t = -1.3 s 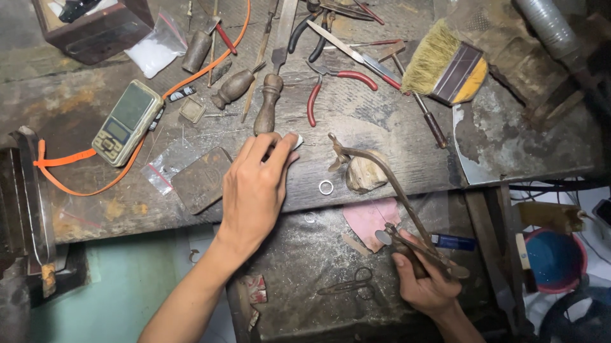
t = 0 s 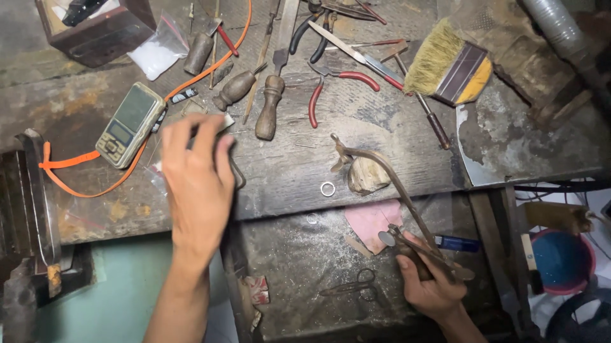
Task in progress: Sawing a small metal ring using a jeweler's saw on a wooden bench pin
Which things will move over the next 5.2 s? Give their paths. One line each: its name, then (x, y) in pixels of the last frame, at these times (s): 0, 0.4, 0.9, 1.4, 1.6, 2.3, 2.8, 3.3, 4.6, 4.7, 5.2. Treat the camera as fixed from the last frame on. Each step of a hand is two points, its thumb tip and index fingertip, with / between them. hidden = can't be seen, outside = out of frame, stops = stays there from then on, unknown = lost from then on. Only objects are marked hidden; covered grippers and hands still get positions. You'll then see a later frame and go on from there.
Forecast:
jeweler's saw: (409, 204) (426, 205) (443, 196) (421, 197) (420, 191) (401, 192) (397, 190) (387, 202) (366, 204) (364, 199) (360, 200)
small silver ring: (327, 189) (327, 189) (358, 181) (375, 170) (377, 169) (383, 169) (386, 167) (386, 166) (355, 174) stops
left hand: (227, 135)/(224, 118) (325, 208)/(336, 177) (358, 189)/(352, 163) (373, 174)/(374, 162) (376, 175)/(379, 160) (375, 174)/(377, 170) (377, 172)/(380, 169) (380, 170)/(382, 166) (347, 177)/(352, 170) (344, 177)/(351, 174) (343, 176)/(347, 183)
right hand: (401, 256)/(408, 239) (407, 254)/(416, 239) (414, 261)/(426, 245) (408, 263)/(412, 246) (407, 257)/(413, 238) (410, 251)/(402, 235) (414, 248)/(409, 237) (414, 262)/(414, 250) (387, 261)/(389, 254) stops

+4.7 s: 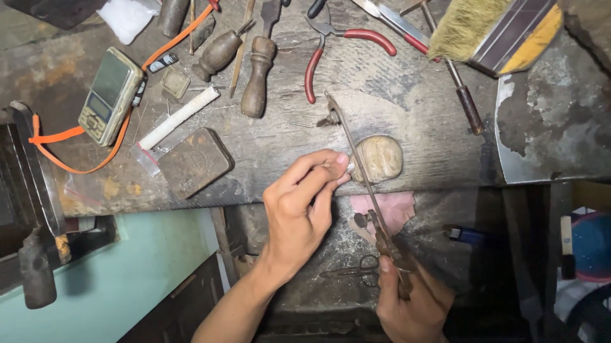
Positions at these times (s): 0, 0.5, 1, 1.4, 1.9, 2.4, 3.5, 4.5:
jeweler's saw: (368, 189) (363, 189) (366, 188) (379, 205) (386, 186) (384, 178) (381, 178) (395, 176)
left hand: (337, 171)/(346, 168) (335, 170)/(341, 179) (337, 168)/(341, 180) (336, 169)/(345, 173) (340, 168)/(341, 178) (338, 168)/(339, 180) (337, 168)/(342, 172) (339, 173)/(346, 167)
right hand: (386, 260)/(392, 248) (383, 260)/(390, 249) (384, 260)/(385, 250) (393, 270)/(391, 254) (400, 265)/(394, 247) (392, 255)/(385, 236) (393, 257)/(389, 235) (399, 256)/(396, 235)

